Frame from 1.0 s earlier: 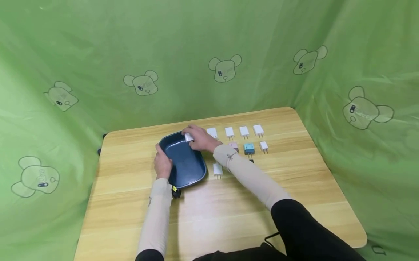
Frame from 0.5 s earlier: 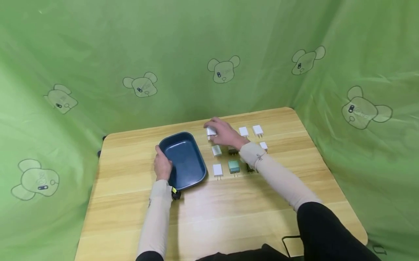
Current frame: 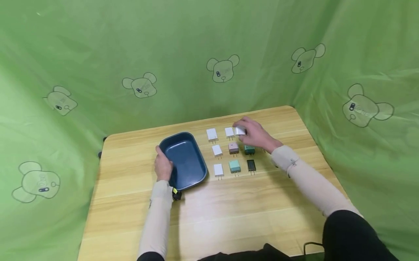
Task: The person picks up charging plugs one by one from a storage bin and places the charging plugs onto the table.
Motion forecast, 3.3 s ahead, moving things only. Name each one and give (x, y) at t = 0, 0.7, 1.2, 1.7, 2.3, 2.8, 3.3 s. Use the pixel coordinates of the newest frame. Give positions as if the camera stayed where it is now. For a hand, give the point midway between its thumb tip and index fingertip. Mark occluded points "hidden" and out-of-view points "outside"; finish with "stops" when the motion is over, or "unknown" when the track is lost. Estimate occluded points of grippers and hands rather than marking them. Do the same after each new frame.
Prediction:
white charging plug: (240, 131) (262, 146) (265, 158) (266, 164) stops
left hand: (174, 153) (174, 153) (174, 153) (174, 153) (175, 153) (173, 152) (162, 137)
right hand: (246, 132) (268, 145) (271, 157) (274, 163) (273, 163) (277, 158) (276, 123)

